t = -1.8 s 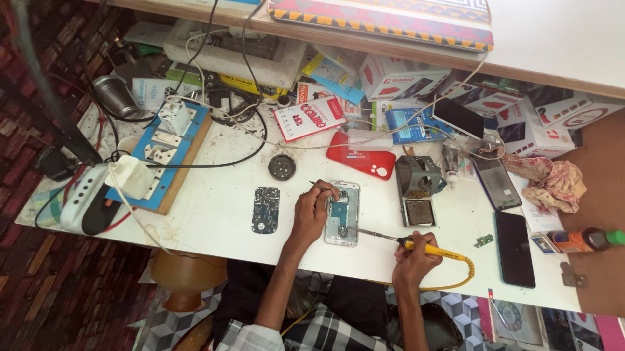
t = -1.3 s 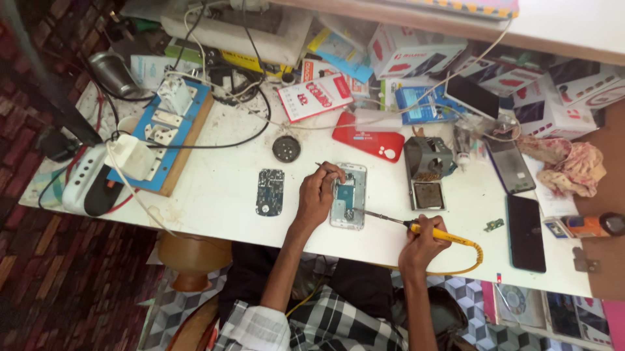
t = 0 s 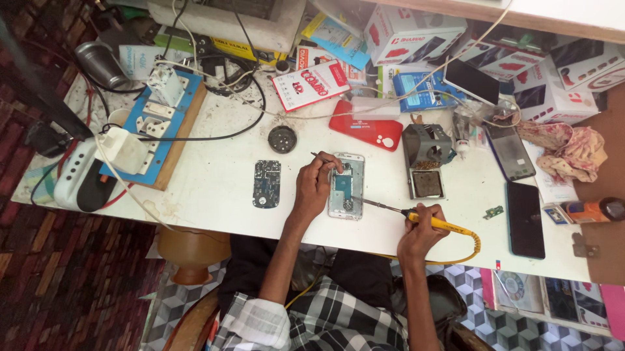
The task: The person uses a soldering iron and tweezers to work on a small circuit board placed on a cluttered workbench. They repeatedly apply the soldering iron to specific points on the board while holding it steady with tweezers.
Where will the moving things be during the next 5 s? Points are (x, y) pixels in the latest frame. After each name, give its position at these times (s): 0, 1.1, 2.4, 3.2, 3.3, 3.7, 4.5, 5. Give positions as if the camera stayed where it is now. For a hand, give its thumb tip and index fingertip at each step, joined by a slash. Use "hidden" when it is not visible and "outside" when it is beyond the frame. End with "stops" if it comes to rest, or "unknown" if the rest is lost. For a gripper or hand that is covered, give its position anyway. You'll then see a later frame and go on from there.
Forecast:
yellow soldering iron: (415, 216) (418, 219) (422, 227) (425, 227) (427, 228) (423, 231) (422, 229) (418, 232)
metal tweezers: (324, 161) (324, 159) (321, 154) (307, 184) (316, 196) (333, 178) (339, 144) (277, 162)
opened white phone with blue circuit board: (347, 187) (347, 187) (347, 187) (347, 187) (347, 187) (360, 196) (358, 196) (331, 200)
left hand: (330, 162)/(337, 167) (329, 159)/(337, 164) (327, 156)/(338, 158) (315, 181)/(324, 183) (322, 191)/(332, 191) (340, 180)/(348, 178) (343, 146)/(351, 143) (287, 162)/(292, 158)
right hand: (421, 203)/(423, 220) (419, 206)/(422, 224) (429, 217)/(430, 231) (442, 218)/(436, 229) (444, 220)/(435, 230) (439, 223)/(434, 230) (434, 221)/(428, 230) (427, 222)/(428, 230)

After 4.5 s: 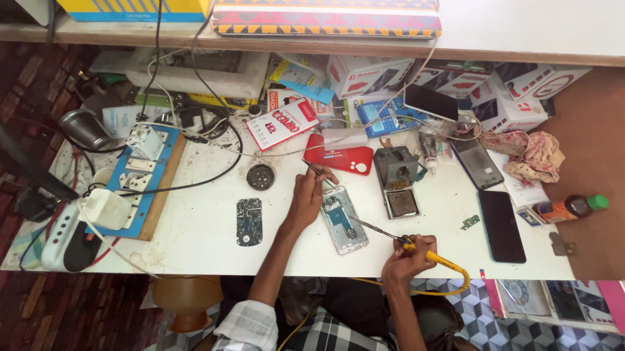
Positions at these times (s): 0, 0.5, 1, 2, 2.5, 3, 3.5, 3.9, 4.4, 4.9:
yellow soldering iron: (411, 245) (407, 248) (402, 244) (402, 236) (404, 235) (404, 234) (402, 233) (400, 233) stops
metal tweezers: (318, 173) (262, 196) (300, 211) (298, 198) (298, 203) (289, 205) (287, 203) (288, 200) (289, 203) (289, 205)
opened white phone with blue circuit board: (343, 220) (318, 227) (321, 229) (327, 224) stops
left hand: (322, 174)/(329, 170) (271, 196)/(276, 190) (311, 228)/(308, 193) (301, 206)/(302, 210) (303, 205)/(303, 202) (297, 206)/(294, 204) stops
right hand: (421, 235)/(417, 244) (414, 237)/(416, 245) (411, 235)/(413, 243) (406, 223)/(405, 236) (410, 222)/(410, 236) (411, 221)/(409, 236) (408, 222)/(407, 235) (407, 219)/(406, 233) stops

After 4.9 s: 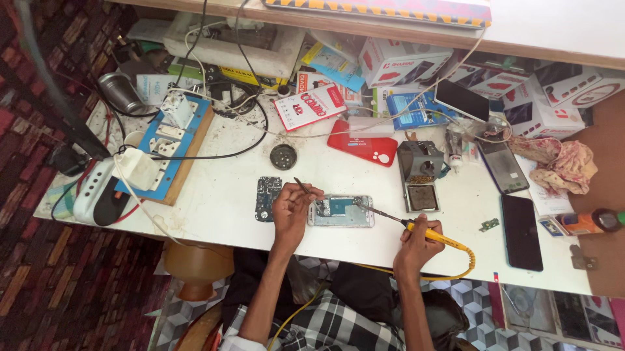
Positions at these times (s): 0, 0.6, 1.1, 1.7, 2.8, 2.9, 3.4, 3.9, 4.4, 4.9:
metal tweezers: (306, 189) (309, 195) (313, 189) (324, 190) (320, 194) (321, 194) (340, 195) (350, 201) (333, 180) (340, 184)
left hand: (313, 192)/(310, 188) (318, 199)/(310, 196) (320, 196)/(323, 192) (330, 193)/(333, 188) (325, 196)/(331, 194) (326, 196)/(332, 194) (333, 202)/(339, 192) (342, 206)/(353, 196) (339, 186)/(344, 185) (340, 188)/(347, 186)
right hand: (423, 214)/(418, 230) (421, 213)/(418, 229) (422, 213)/(419, 229) (421, 215)/(418, 217) (431, 222)/(428, 236) (430, 221)/(429, 235) (431, 222)/(429, 236) (427, 222)/(425, 236) (423, 221)/(421, 231) (425, 218)/(423, 231)

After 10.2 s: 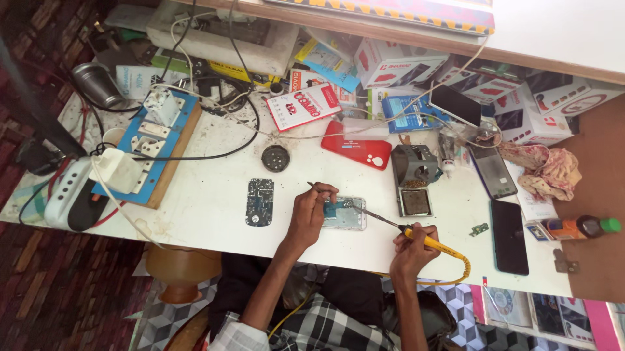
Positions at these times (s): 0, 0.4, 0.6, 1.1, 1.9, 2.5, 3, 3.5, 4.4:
metal tweezers: (320, 190) (321, 190) (321, 190) (321, 189) (307, 185) (316, 190) (317, 190) (323, 190) (323, 188)
left hand: (325, 190)/(336, 193) (326, 189)/(336, 193) (326, 189)/(337, 193) (325, 188)/(336, 193) (309, 182)/(325, 183) (317, 187)/(329, 185) (321, 190)/(331, 193) (327, 192)/(336, 186) (327, 187)/(336, 184)

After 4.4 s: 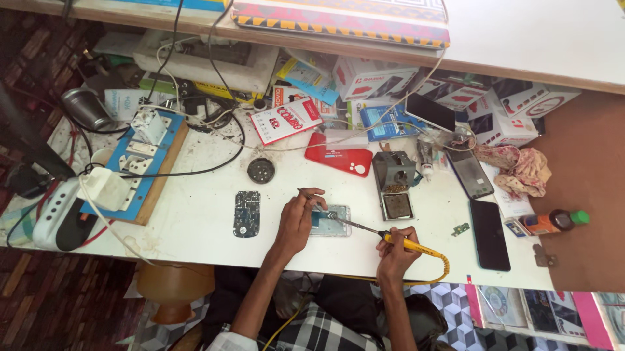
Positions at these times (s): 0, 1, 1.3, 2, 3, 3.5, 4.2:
left hand: (314, 196)/(322, 193) (307, 195)/(322, 201) (307, 197)/(324, 207) (310, 201)/(321, 213) (311, 202)/(320, 204) stops

